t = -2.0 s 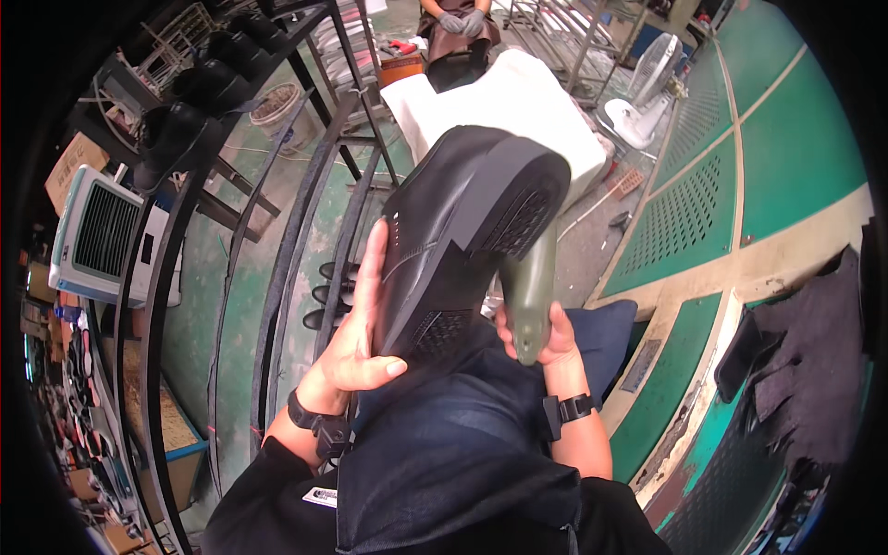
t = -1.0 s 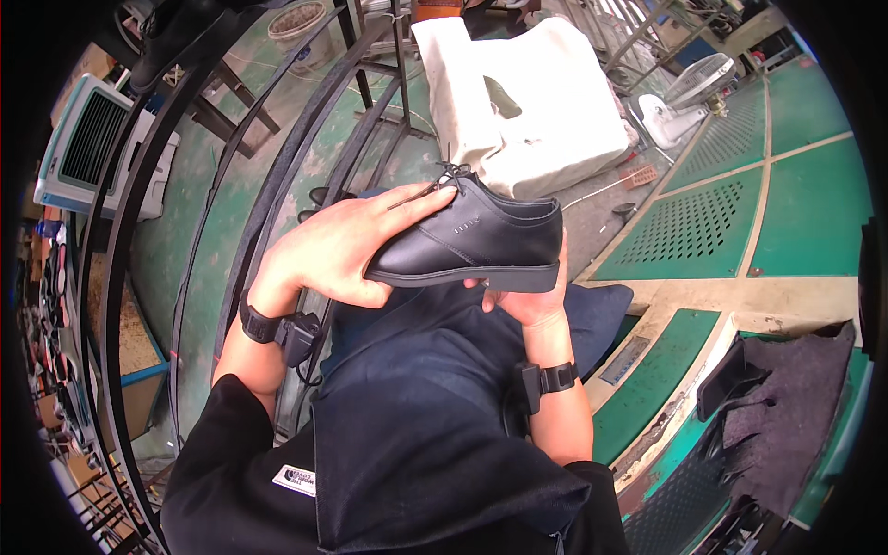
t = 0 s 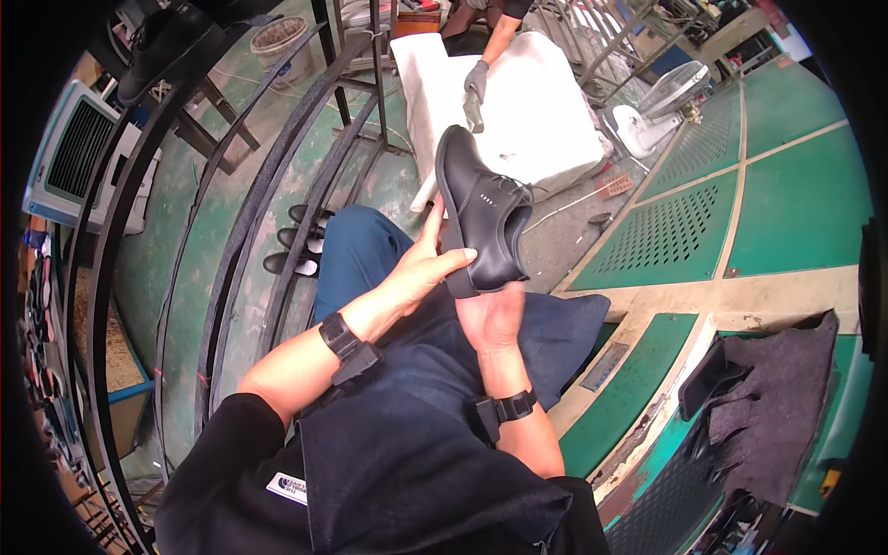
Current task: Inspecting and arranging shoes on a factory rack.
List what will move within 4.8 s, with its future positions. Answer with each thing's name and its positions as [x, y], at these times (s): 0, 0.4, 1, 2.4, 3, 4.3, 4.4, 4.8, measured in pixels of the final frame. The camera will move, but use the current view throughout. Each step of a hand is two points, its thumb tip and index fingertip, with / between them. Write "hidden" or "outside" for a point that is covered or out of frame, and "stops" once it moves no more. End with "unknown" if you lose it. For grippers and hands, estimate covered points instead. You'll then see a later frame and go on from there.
black leather lace-up shoe: [479, 215] [497, 222] [525, 246] [513, 250] [516, 242] [516, 225] [520, 231] [523, 230]
left hand: [475, 252]/[444, 203] [471, 252]/[472, 193] [508, 277]/[522, 228] [506, 257]/[506, 207] [481, 300]/[478, 226] [497, 280]/[504, 231] stops
right hand: [511, 278]/[491, 231] [494, 251]/[478, 236] [506, 259]/[492, 237] [497, 273]/[482, 252] [494, 267]/[482, 245] [490, 262]/[481, 254] [492, 267]/[489, 264] [492, 268]/[493, 271]

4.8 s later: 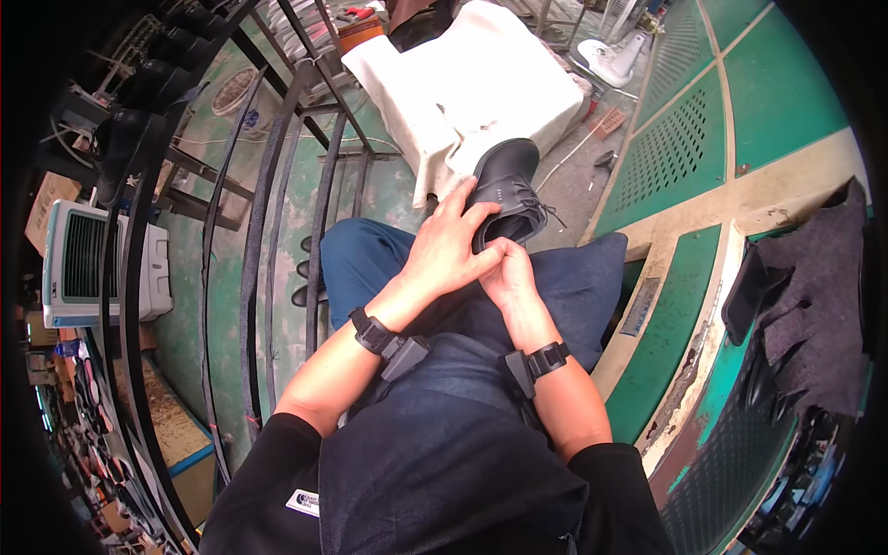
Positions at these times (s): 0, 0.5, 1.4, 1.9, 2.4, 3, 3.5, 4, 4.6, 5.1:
black leather lace-up shoe: [508, 191] [502, 181] [214, 183] [120, 258] [150, 230] [199, 269] [354, 359] [314, 329] hidden hidden
black leather lace-up shoe: hidden hidden hidden hidden hidden hidden hidden hidden [777, 369] [752, 386]
left hand: [497, 249]/[491, 194] [490, 255]/[452, 179] [240, 295]/[239, 204] [135, 330]/[132, 276] [132, 328]/[131, 256] [224, 347]/[174, 275] [354, 365]/[355, 359] [344, 331]/[349, 337] [298, 249]/[303, 236] [329, 170]/[338, 148]
right hand: [492, 239]/[493, 241] [495, 230]/[485, 208] [529, 200]/[473, 168] [483, 197]/[450, 181] [489, 200]/[461, 187] [488, 201]/[466, 192] [487, 237]/[480, 235] [505, 243]/[505, 241] [690, 270]/[675, 248] [777, 361]/[788, 384]

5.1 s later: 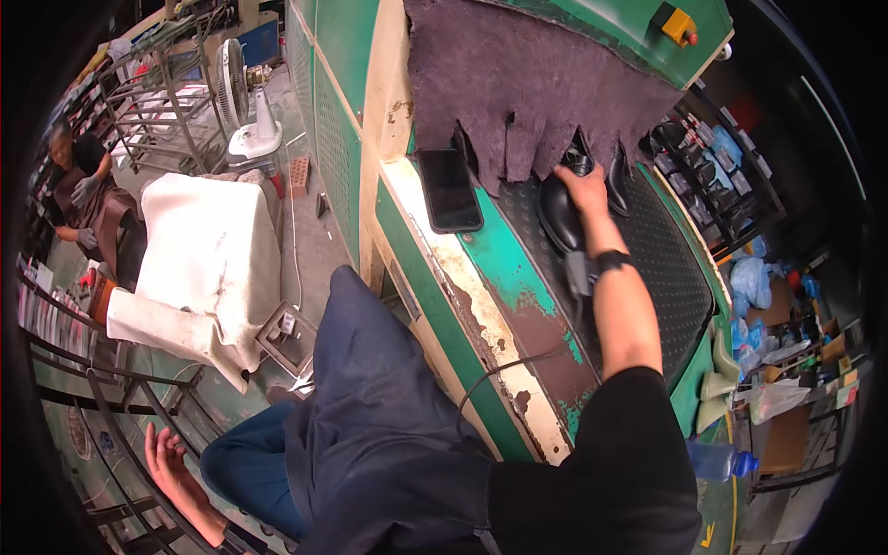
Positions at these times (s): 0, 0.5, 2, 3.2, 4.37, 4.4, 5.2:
black leather lace-up shoe: [562, 208] [579, 244] [303, 431] [273, 397] [216, 450] [199, 443] [203, 503]
olive green shoe last: hidden [594, 177] hidden hidden [352, 346] [338, 349] [156, 304]
left hand: [158, 443]/[149, 423] [208, 416]/[204, 392] [291, 445]/[302, 422] [253, 402]/[276, 385] [249, 538]/[198, 451] [238, 547]/[181, 456] [258, 534]/[208, 526]
right hand: [558, 170]/[593, 164] [587, 222]/[620, 193] [293, 336]/[289, 347] [280, 301]/[266, 318] [300, 345]/[294, 362] [305, 351]/[295, 370] [193, 444]/[204, 474]

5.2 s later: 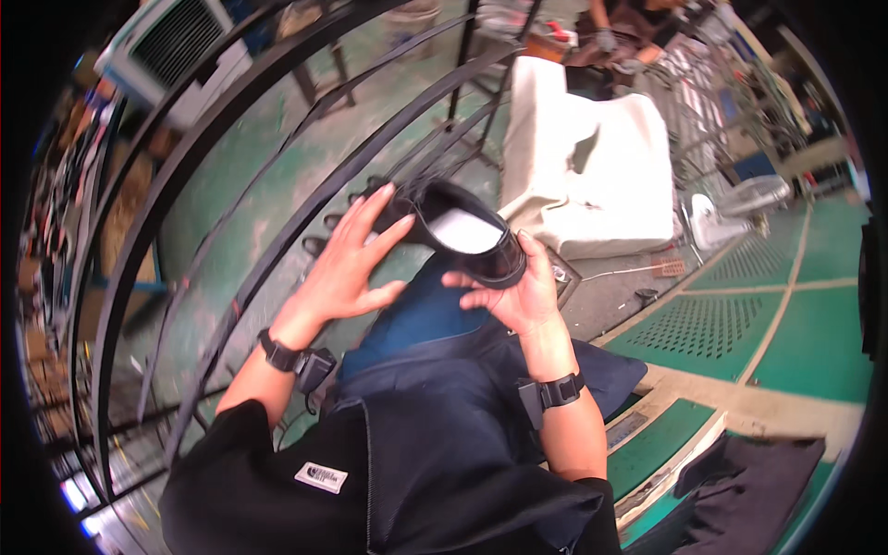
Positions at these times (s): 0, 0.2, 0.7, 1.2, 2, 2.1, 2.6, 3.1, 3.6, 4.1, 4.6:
black leather lace-up shoe: [451, 226] [421, 232] [380, 299] [317, 285] stops
black leather lace-up shoe: hidden hidden hidden hidden outside outside outside outside [586, 386] [542, 381] [534, 340]
olive green shoe last: hidden hidden hidden hidden hidden hidden outside [655, 501] [614, 348] hidden hidden
left hand: [398, 283]/[410, 219] [419, 293]/[413, 265] [382, 296]/[375, 290] [368, 311]/[369, 306] [404, 185]/[409, 186] [386, 169]/[391, 168] [536, 208]/[547, 198] [623, 481]/[668, 437] [529, 426]/[552, 333] [519, 348]/[528, 370] [496, 311]/[523, 348]
right hand: [523, 229]/[471, 222] [451, 250]/[450, 218] [552, 284]/[543, 270] [643, 377]/[639, 358] outside outside outside outside/[698, 531] [647, 389]/[645, 352] [601, 373]/[586, 356] [582, 303]/[563, 298]

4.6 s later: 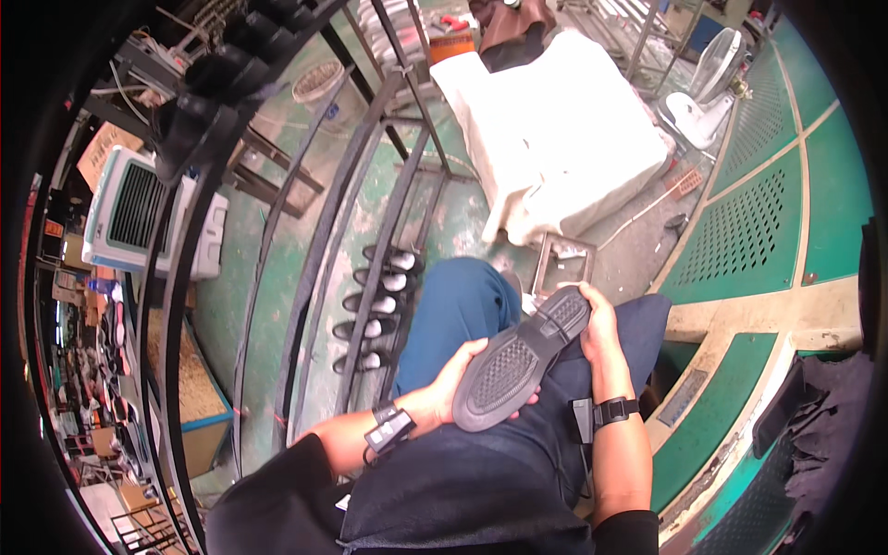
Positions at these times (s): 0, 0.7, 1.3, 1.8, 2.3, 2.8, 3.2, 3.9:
black leather lace-up shoe: [522, 358] [534, 360] [540, 389] [386, 227] [347, 283] [339, 328] [394, 384] [337, 371]
olive green shoe last: hidden hidden hidden [569, 274] [505, 136] stops
left hand: [486, 338]/[534, 360] [505, 344]/[546, 354] [513, 385]/[548, 387] [358, 380]/[434, 235] [356, 395]/[301, 282] [385, 298]/[392, 288] [396, 373]/[394, 371] [389, 325]/[389, 313]
right hand: [585, 283]/[563, 286] [605, 269]/[569, 271] [606, 286]/[596, 275] [602, 308]/[552, 296] [485, 241]/[450, 248] [400, 307]/[401, 277] [519, 292]/[507, 282] [668, 324]/[639, 299]

